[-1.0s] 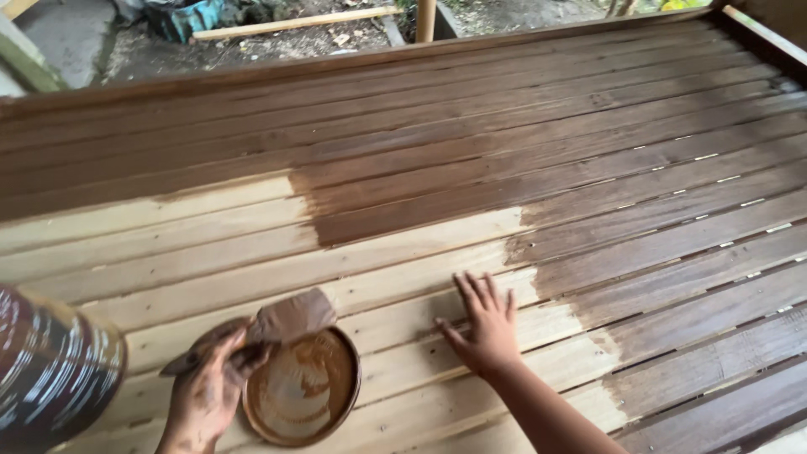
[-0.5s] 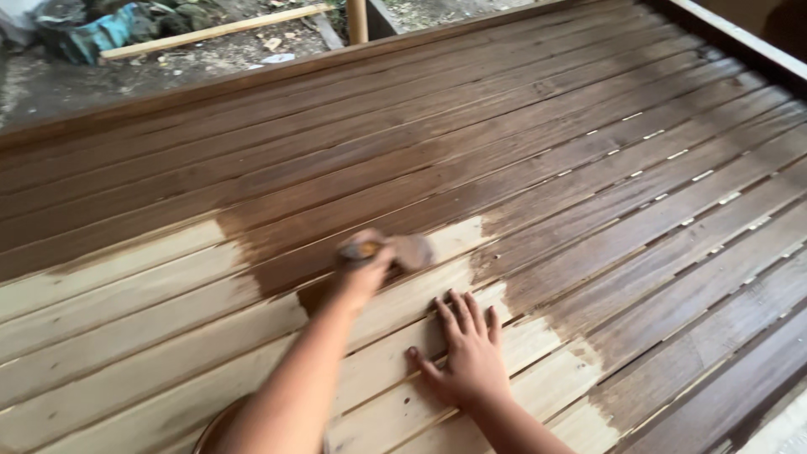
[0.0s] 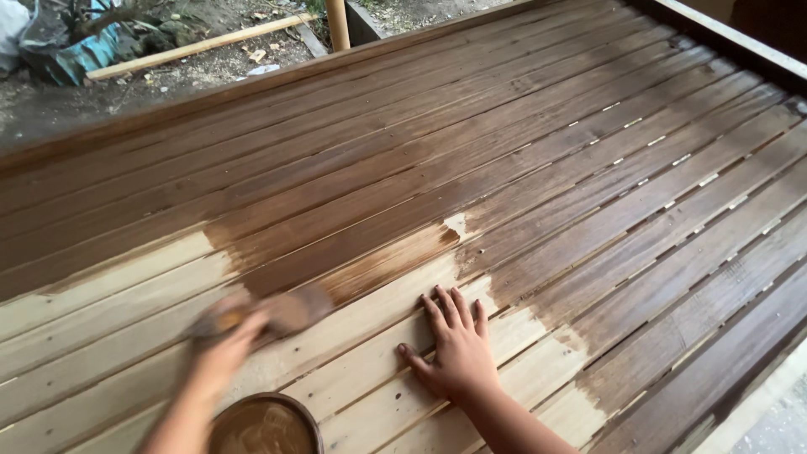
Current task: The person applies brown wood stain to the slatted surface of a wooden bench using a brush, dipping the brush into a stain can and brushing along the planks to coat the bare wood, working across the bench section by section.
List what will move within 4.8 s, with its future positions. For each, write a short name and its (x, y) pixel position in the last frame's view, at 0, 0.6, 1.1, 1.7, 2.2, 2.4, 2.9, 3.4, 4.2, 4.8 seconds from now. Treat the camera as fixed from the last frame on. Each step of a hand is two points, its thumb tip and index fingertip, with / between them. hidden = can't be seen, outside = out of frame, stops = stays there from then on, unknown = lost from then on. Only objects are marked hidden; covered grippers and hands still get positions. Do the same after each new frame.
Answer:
paintbrush with orange and dark handle: (262, 315) (403, 238) (407, 244) (329, 280) (430, 228) (303, 294) (379, 251) (399, 245) (460, 214) (247, 318)
left hand: (266, 311)/(261, 312) (411, 231)/(404, 227) (417, 239)/(410, 237) (346, 273)/(338, 270) (440, 230)/(432, 227) (318, 289)/(309, 288) (392, 247)/(386, 243) (415, 239)/(407, 234) (470, 211)/(459, 210) (267, 311)/(261, 306)

